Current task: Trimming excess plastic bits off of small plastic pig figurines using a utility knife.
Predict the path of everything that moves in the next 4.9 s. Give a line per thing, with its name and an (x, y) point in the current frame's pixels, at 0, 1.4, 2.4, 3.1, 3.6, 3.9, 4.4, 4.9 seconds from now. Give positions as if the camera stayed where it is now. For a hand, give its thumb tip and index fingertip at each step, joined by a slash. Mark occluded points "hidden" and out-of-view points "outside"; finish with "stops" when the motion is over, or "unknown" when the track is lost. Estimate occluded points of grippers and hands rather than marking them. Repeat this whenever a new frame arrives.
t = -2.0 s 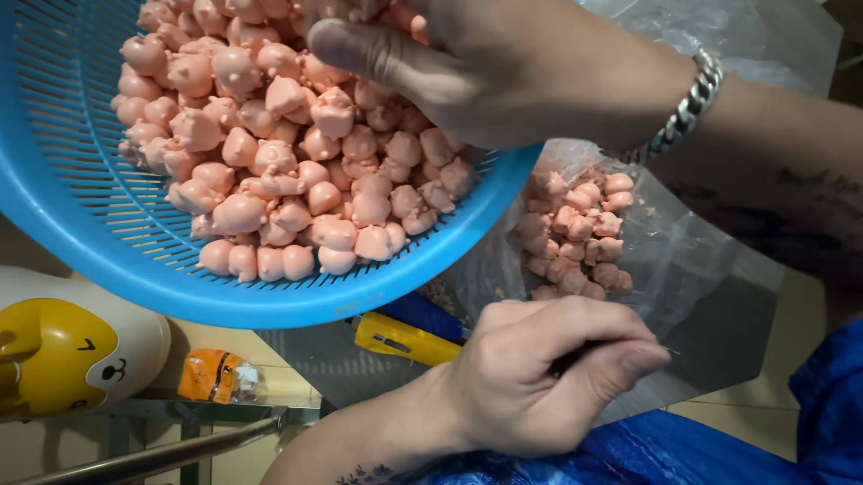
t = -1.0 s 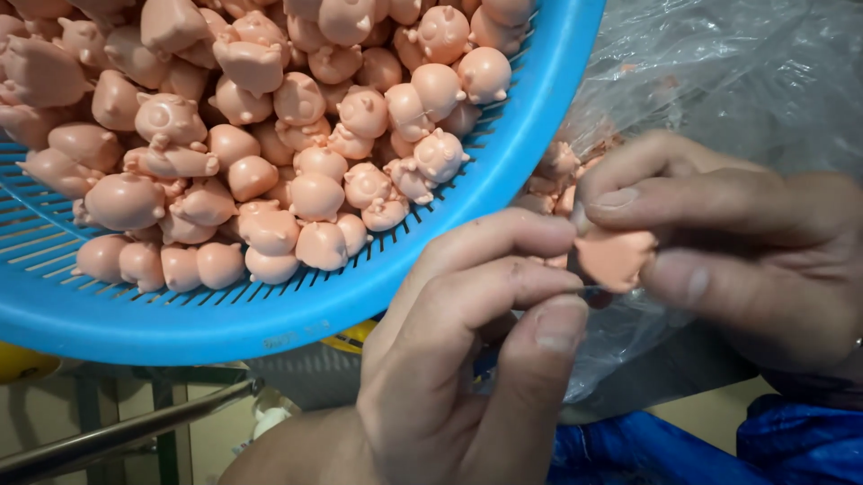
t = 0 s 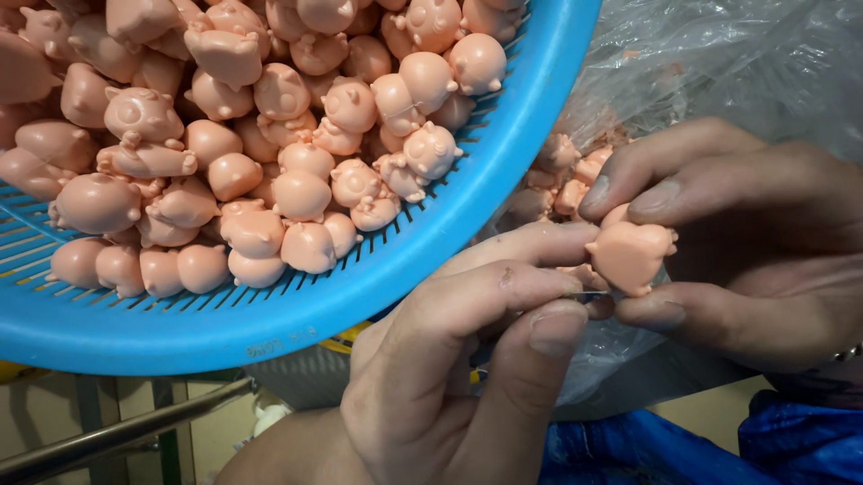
small metal knife blade: (592, 294) (605, 287) (596, 289) (612, 293) (621, 295) (626, 297) (608, 293) (592, 284)
pink plastic pig figurine: (631, 252) (636, 265) (647, 250) (668, 235) (655, 249) (647, 252) (635, 253) (626, 252)
left hand: (568, 327)/(547, 280) (586, 315)/(574, 278) (576, 315)/(563, 282) (643, 328)/(643, 311) (639, 303)/(639, 298) (634, 310)/(637, 295) (632, 297)/(628, 281) (614, 287)/(616, 279)
right hand: (645, 319)/(666, 206) (657, 329)/(680, 228) (660, 315)/(716, 237) (715, 246)/(639, 170) (696, 257)/(619, 178) (693, 264)/(616, 183) (678, 267)/(601, 190) (667, 267)/(594, 194)

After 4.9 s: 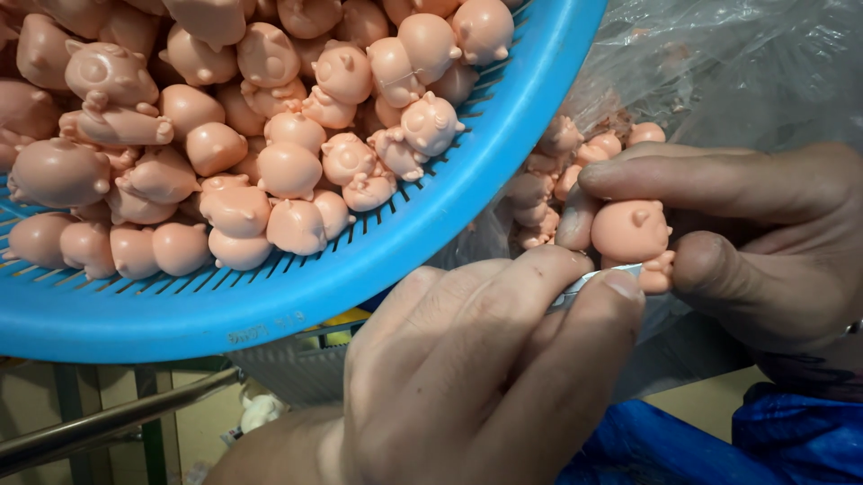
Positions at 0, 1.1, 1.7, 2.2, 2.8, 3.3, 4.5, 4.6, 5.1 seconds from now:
small metal knife blade: (600, 279) (597, 280) (620, 300) (608, 288) (598, 283) (599, 286) (604, 291) (615, 302) (616, 293)
pink plastic pig figurine: (634, 244) (636, 238) (648, 264) (640, 260) (631, 260) (629, 261) (627, 252) stops
left hand: (624, 283)/(627, 274) (644, 309)/(639, 294) (590, 320)/(591, 285) (568, 304)/(572, 295) (565, 295)/(568, 292) (567, 299)/(572, 295) (567, 302)/(572, 292) (583, 313)/(580, 305) (582, 309)/(580, 297)
right hand: (679, 261)/(600, 182) (673, 247)/(596, 181) (678, 310)/(710, 210) (639, 271)/(692, 223) (650, 266)/(691, 224) (638, 262)/(683, 232) (627, 265)/(660, 223) (625, 254)/(658, 216) (625, 258)/(657, 214)

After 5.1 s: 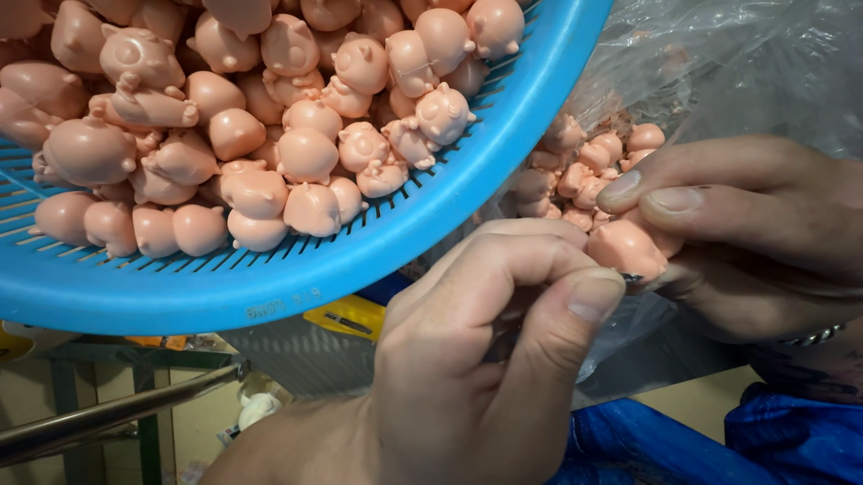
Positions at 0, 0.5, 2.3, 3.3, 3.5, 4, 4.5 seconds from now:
small metal knife blade: (631, 278) (630, 285) (846, 419) (680, 301) (688, 308) (698, 296) (694, 299)
pink plastic pig figurine: (632, 247) (700, 201) hidden hidden hidden hidden hidden
pink plastic pig figurine: hidden hidden hidden (800, 289) (811, 288) (777, 300) (773, 307)
left hand: (600, 293)/(596, 282) (590, 298)/(591, 280) (779, 402)/(781, 382) (654, 331)/(644, 298) (664, 333)/(649, 306) (668, 318)/(668, 301) (663, 313)/(662, 302)
right hand: (628, 256)/(660, 212) (728, 222)/(729, 176) outside (707, 335)/(722, 242) (734, 319)/(703, 244) (680, 334)/(673, 263) (672, 334)/(671, 269)

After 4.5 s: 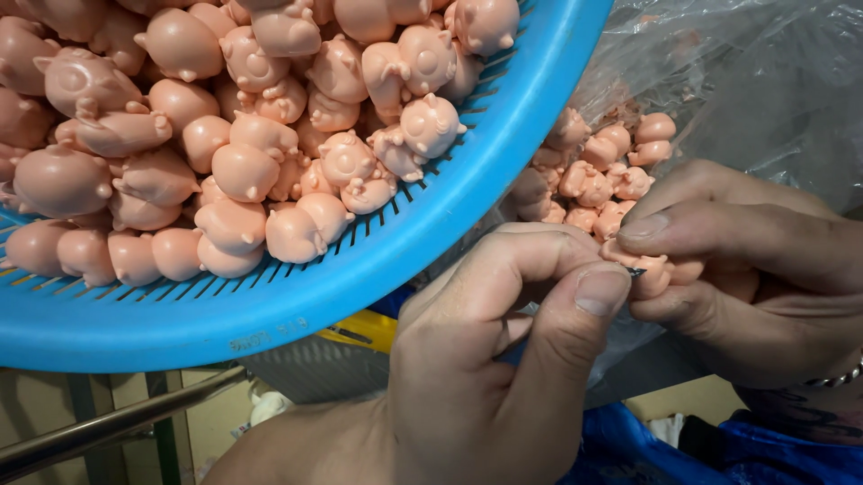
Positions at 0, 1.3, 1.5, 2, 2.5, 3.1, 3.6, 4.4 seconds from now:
pink plastic pig figurine: (650, 267) (654, 268) (652, 268) (648, 269) (670, 246) (659, 262) (660, 274) (658, 265)
pink plastic pig figurine: (734, 280) (738, 284) (735, 285) (732, 283) (755, 248) (742, 268) (739, 277) (732, 261)
left hand: (604, 285)/(610, 276) (609, 290)/(616, 274) (612, 287)/(614, 271) (609, 291)/(613, 275) (605, 288)/(607, 275) (617, 293)/(616, 286) (619, 289)/(618, 289) (617, 293)/(617, 298)
right hand: (642, 307)/(640, 245) (641, 308)/(637, 245) (640, 309)/(634, 246) (640, 309)/(629, 244) (715, 277)/(655, 196) (675, 301)/(648, 221) (677, 306)/(639, 245) (687, 291)/(629, 235)

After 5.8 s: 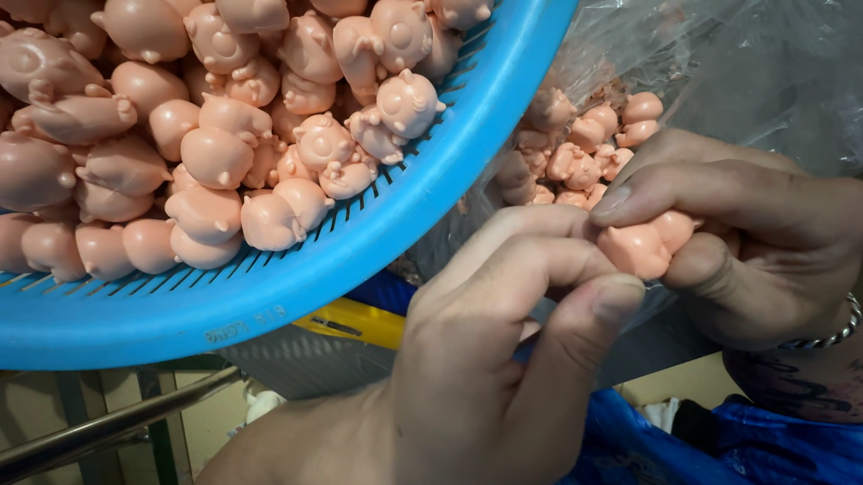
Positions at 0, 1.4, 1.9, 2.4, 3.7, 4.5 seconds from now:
pink plastic pig figurine: (646, 244) (644, 246) (645, 246) (643, 247) (650, 256) (681, 254)
pink plastic pig figurine: (723, 237) (723, 236) (729, 238) (728, 240) (736, 234) (767, 240)
left hand: (620, 297)/(617, 289) (612, 283)/(611, 279) (618, 289)/(617, 288) (616, 288)/(616, 284) (636, 313)/(650, 289) (629, 304)/(621, 294)
right hand: (676, 276)/(619, 213) (675, 275)/(623, 217) (680, 266)/(626, 222) (673, 270)/(625, 222) (685, 274)/(633, 236) (686, 314)/(680, 204)

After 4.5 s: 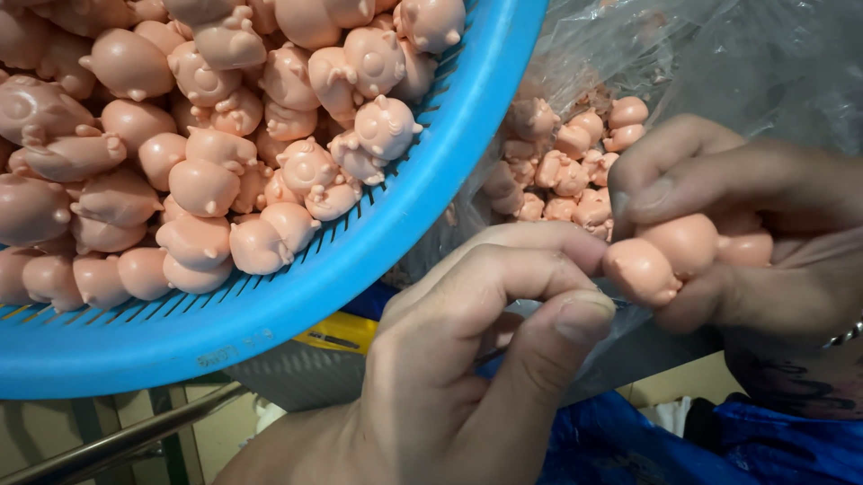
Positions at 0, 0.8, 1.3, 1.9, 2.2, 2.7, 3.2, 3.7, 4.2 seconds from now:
small metal knife blade: (619, 303) (641, 285) hidden hidden hidden hidden hidden hidden hidden
pink plastic pig figurine: (659, 259) (658, 245) (638, 249) (631, 247) (629, 245) (636, 242) (633, 242) (637, 246) (644, 247)
pink plastic pig figurine: (742, 244) (748, 234) (729, 237) (722, 237) (720, 235) (730, 232) (724, 232) (727, 234) (733, 234)
left hand: (593, 316)/(589, 305) (630, 305)/(633, 285) (599, 284)/(589, 247) (600, 275)/(609, 255) (599, 273)/(598, 250) (607, 277)/(594, 244) (620, 281)/(619, 249) (612, 290)/(608, 258) (627, 305)/(625, 279)
right hand: (668, 318)/(655, 209) (707, 248)/(642, 191) (681, 252)/(625, 190) (667, 242)/(617, 194) (667, 236)/(615, 188) (671, 235)/(619, 188) (670, 239)/(615, 190) (672, 240)/(616, 195) (683, 245)/(629, 197)

